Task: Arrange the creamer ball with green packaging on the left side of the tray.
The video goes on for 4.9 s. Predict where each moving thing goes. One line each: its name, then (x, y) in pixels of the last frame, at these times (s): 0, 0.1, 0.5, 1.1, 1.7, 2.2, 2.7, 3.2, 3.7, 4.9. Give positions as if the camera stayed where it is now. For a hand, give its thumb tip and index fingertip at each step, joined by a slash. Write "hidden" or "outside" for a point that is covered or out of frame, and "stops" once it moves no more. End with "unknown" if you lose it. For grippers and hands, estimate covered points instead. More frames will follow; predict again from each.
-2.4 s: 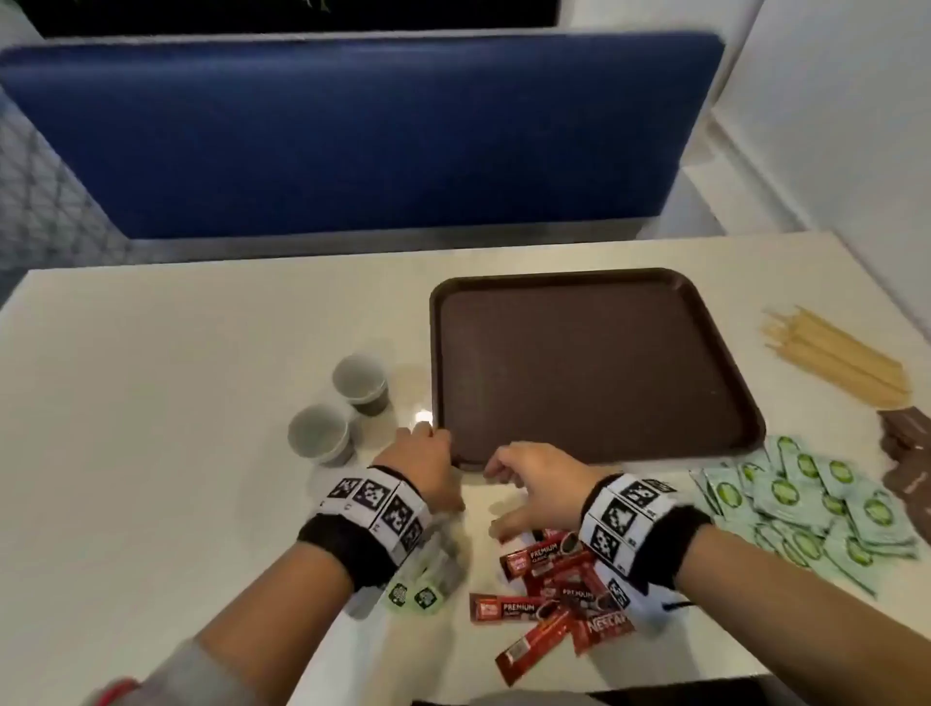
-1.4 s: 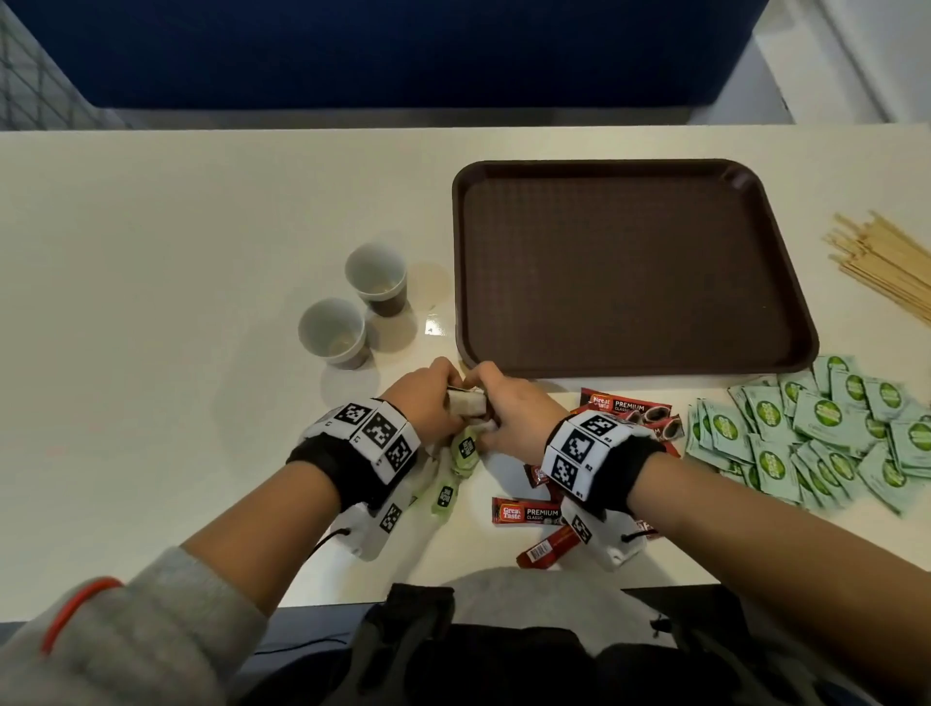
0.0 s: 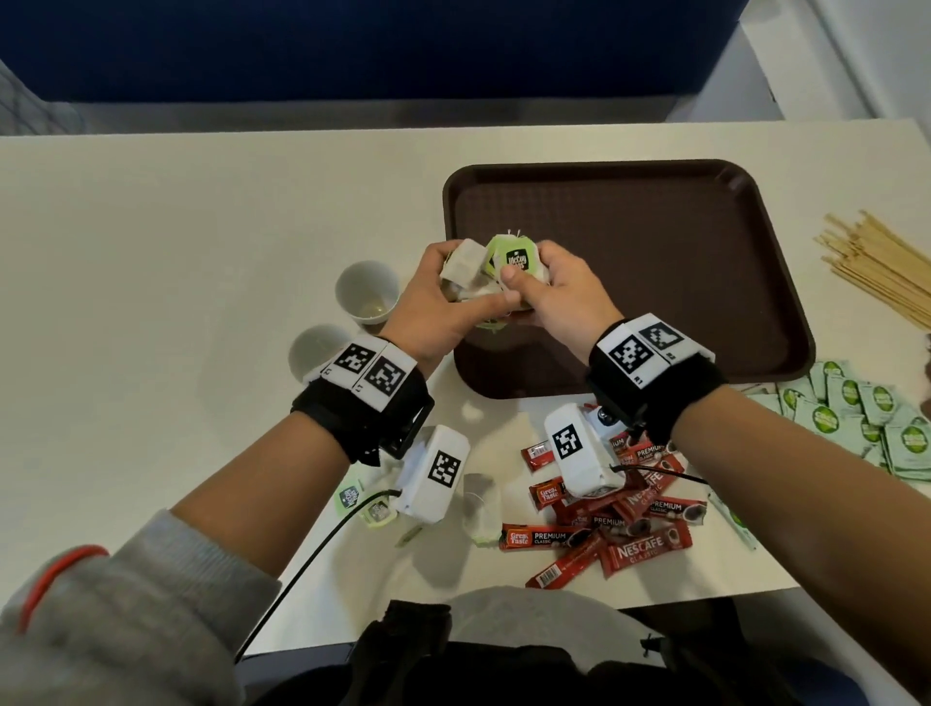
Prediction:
green-tagged white sachet: (516, 262) (520, 250) (539, 199) (533, 160) (477, 166) (474, 173) (473, 166) (473, 151) stops
green-tagged white sachet: (495, 262) (496, 252) (508, 200) (504, 164) (457, 137) (448, 137) (452, 143) (463, 162) (478, 166) (470, 192)
green-tagged white sachet: hidden hidden hidden (494, 211) (454, 185) (447, 187) (452, 193) (462, 200) (454, 199) (455, 204)
green-tagged white sachet: (464, 263) (468, 252) (472, 203) (468, 163) (421, 135) (412, 136) (417, 141) (429, 148) (422, 150) (422, 151)
left hand: (523, 298)/(480, 254) (528, 299)/(480, 247) (521, 211)/(476, 196) (503, 168)/(495, 170) (453, 135)/(447, 139) (439, 140)/(438, 139) (443, 143)/(441, 144) (454, 153)/(453, 151) (446, 153)/(444, 154) (445, 153)/(444, 158)
right hand: (493, 267)/(499, 272) (497, 253)/(505, 261) (520, 201)/(505, 202) (517, 170)/(508, 169) (481, 177)/(485, 172) (472, 182)/(479, 183) (471, 180)/(476, 186) (479, 141)/(482, 171) (485, 164)/(481, 160) (477, 198)/(485, 183)

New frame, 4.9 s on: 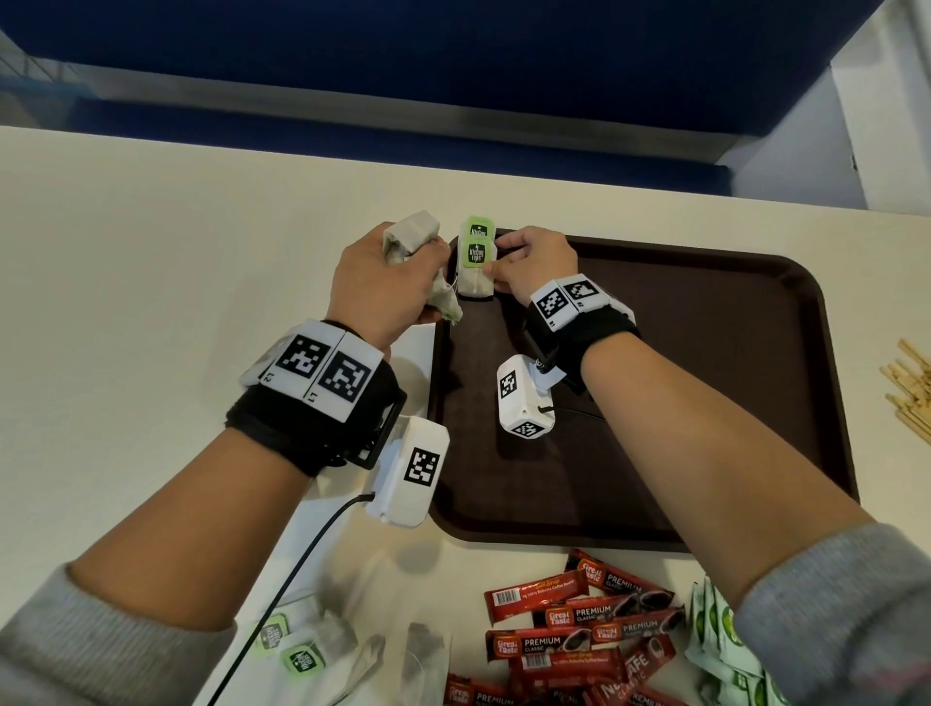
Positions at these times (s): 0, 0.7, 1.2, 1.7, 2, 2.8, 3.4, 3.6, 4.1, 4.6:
green-tagged white sachet: (445, 301) (452, 304) (451, 301) (456, 298) (484, 283) (474, 269) (475, 278) stops
green-tagged white sachet: (412, 233) (420, 239) (418, 242) (406, 248) (407, 247) (412, 249) (415, 249) (416, 249) (422, 252) (445, 264)
green-tagged white sachet: hidden hidden hidden hidden (433, 297) (430, 300) (435, 300) (436, 301) (440, 304) (454, 322)
left hand: (441, 238)/(438, 244) (451, 244)/(445, 246) (460, 239)/(451, 247) (447, 252)/(447, 258) (437, 257)/(431, 246) (435, 262)/(429, 247) (442, 261)/(434, 250) (444, 261)/(436, 251) (449, 266)/(440, 256) (462, 280)/(440, 260)
right hand: (483, 267)/(495, 248) (485, 257)/(498, 247) (455, 294)/(462, 289) (470, 303)/(465, 289) (496, 273)/(483, 255) (486, 267)/(490, 266) (483, 277)/(491, 274) (484, 280)/(493, 276) (481, 283)/(492, 267) (467, 241)/(468, 267)

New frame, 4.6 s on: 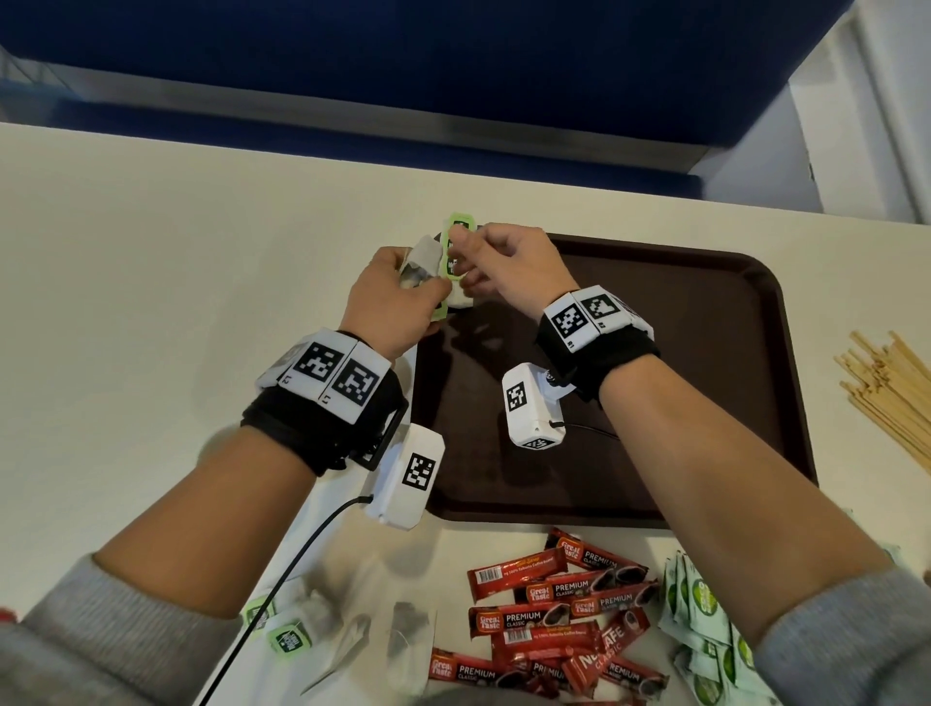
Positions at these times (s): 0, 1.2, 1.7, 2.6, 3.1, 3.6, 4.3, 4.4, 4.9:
green-tagged white sachet: (429, 255) (455, 259) (457, 282) (452, 289) stops
green-tagged white sachet: (438, 310) (431, 314) (422, 302) (424, 305) (431, 307) (451, 305) (474, 293) (469, 294) (461, 293)
left hand: (445, 270)/(424, 252) (447, 258)/(443, 271) (429, 246)/(426, 253) (430, 250)/(425, 258) (436, 255)/(431, 261) (436, 267)/(448, 259) (451, 287)/(445, 274) (459, 290)/(453, 281) (436, 283)/(439, 287)
right hand: (449, 233)/(450, 257) (452, 276)/(447, 270) (464, 285)/(458, 280) (462, 299)/(475, 276) (462, 300)/(475, 277) (453, 253)/(456, 293) (467, 298)/(462, 285) (462, 300)/(455, 285) (469, 295)/(466, 293)

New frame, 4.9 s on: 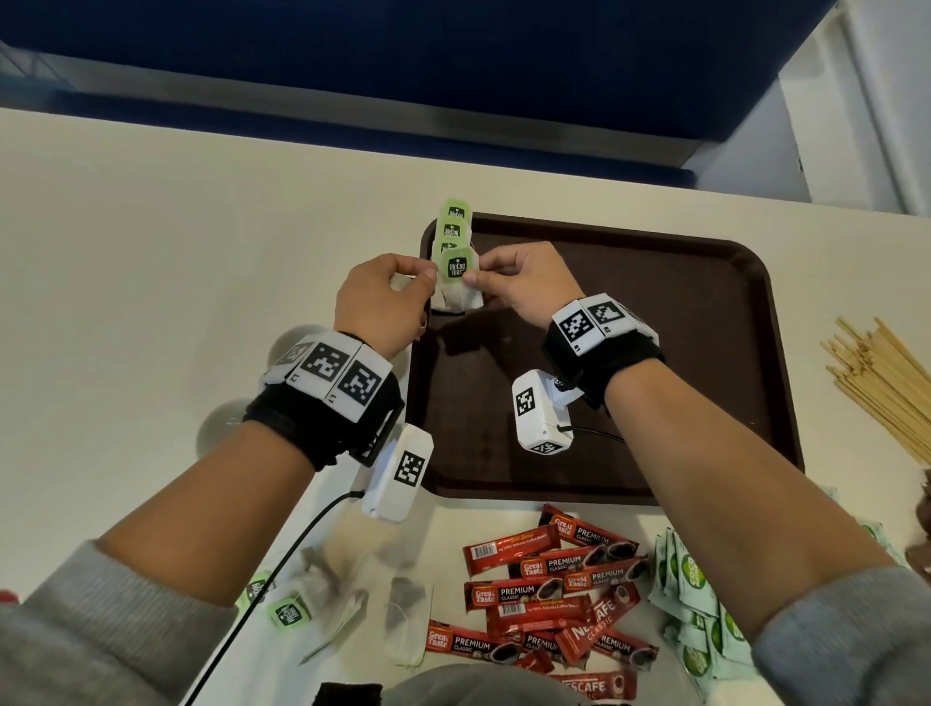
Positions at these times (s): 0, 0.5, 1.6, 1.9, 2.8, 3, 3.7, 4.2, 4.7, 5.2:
green-tagged white sachet: (457, 275) (449, 295) stops
left hand: (432, 264)/(435, 269) (428, 262)/(431, 264) (441, 295)/(424, 253) (456, 320)/(414, 226) (441, 316)/(428, 255) (439, 322)/(429, 263) (441, 330)/(436, 288) (453, 335)/(435, 305) (448, 363)/(435, 321) (397, 533)/(391, 486)
right hand: (464, 278)/(461, 276) (454, 305)/(461, 297) (450, 274)/(463, 280) (421, 305)/(421, 299) (456, 322)/(457, 314) (452, 334)/(455, 329) (456, 331)/(470, 310) (457, 331)/(465, 308) (460, 347)/(469, 326) (411, 574)/(413, 527)

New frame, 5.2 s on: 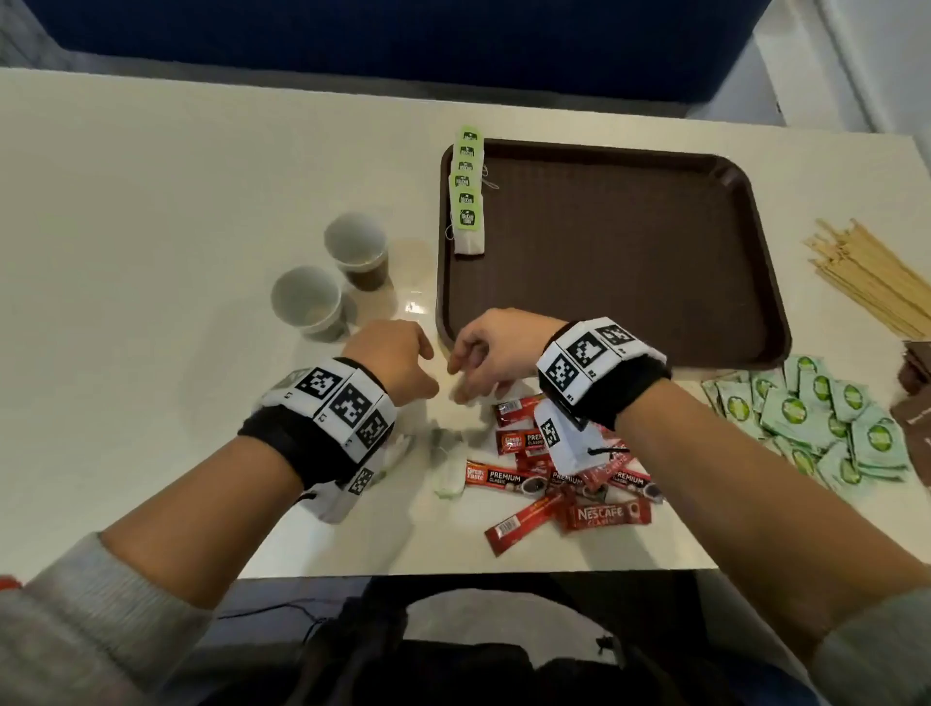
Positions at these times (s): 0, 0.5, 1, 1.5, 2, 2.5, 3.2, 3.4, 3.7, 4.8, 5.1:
green-tagged white sachet: (448, 463) (444, 455) (440, 436) (459, 329) (478, 245) (474, 232) (471, 238) (471, 239) (470, 239) (470, 220) (470, 220)
green-tagged white sachet: hidden hidden hidden (412, 388) (425, 213) (432, 149) (439, 131) (437, 134) (441, 140) (483, 147) (474, 156)
green-tagged white sachet: hidden hidden hidden hidden (451, 274) (452, 238) (447, 231) (446, 233) (449, 238) (448, 245) (456, 258)
left hand: (436, 381)/(428, 350) (405, 463)/(387, 407) (401, 440)/(388, 416) (417, 367)/(421, 351) (464, 218)/(442, 244) (460, 204)/(450, 197) (451, 191)/(442, 188) (450, 193)/(439, 190) (456, 197)/(443, 194) (462, 206)/(461, 190) (475, 210)/(469, 198)
right hand: (451, 401)/(450, 375) (440, 458)/(423, 417) (443, 439)/(445, 421) (467, 332)/(464, 322) (462, 250)/(459, 238) (459, 209)/(464, 209) (475, 238)/(479, 233) (474, 242)/(481, 229) (476, 245)/(485, 226) (489, 196)/(490, 191) (470, 185)/(468, 198)

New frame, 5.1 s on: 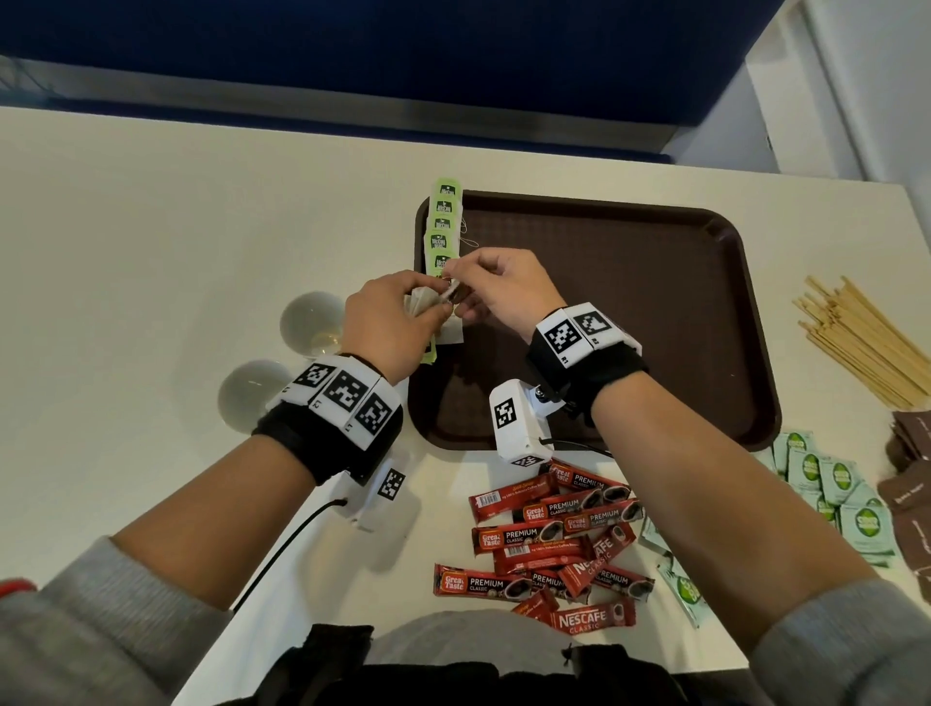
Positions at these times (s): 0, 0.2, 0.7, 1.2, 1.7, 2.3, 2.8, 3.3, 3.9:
green-tagged white sachet: (441, 294) (442, 298) (446, 331) (444, 333) (444, 333) (442, 349) stops
green-tagged white sachet: (428, 351) (423, 344) (410, 345) (413, 345) (425, 344) (436, 303) (465, 272) (451, 295) (450, 354)
green-tagged white sachet: hidden hidden hidden hidden hidden hidden (396, 292) (403, 310) (395, 309)
left hand: (449, 294)/(443, 277) (437, 286)/(431, 286) (424, 291)/(429, 286) (427, 290)/(429, 285) (431, 284)/(423, 294) (414, 249)/(403, 269) (436, 268)/(418, 265) (440, 289)/(436, 302) (433, 288)/(425, 298)
right hand: (445, 263)/(443, 277) (447, 268)/(447, 278) (454, 317)/(455, 314) (452, 326)/(457, 314) (451, 320)/(462, 303) (425, 312)/(438, 310) (473, 269)/(472, 270) (453, 298)/(453, 298) (454, 351)/(457, 350)

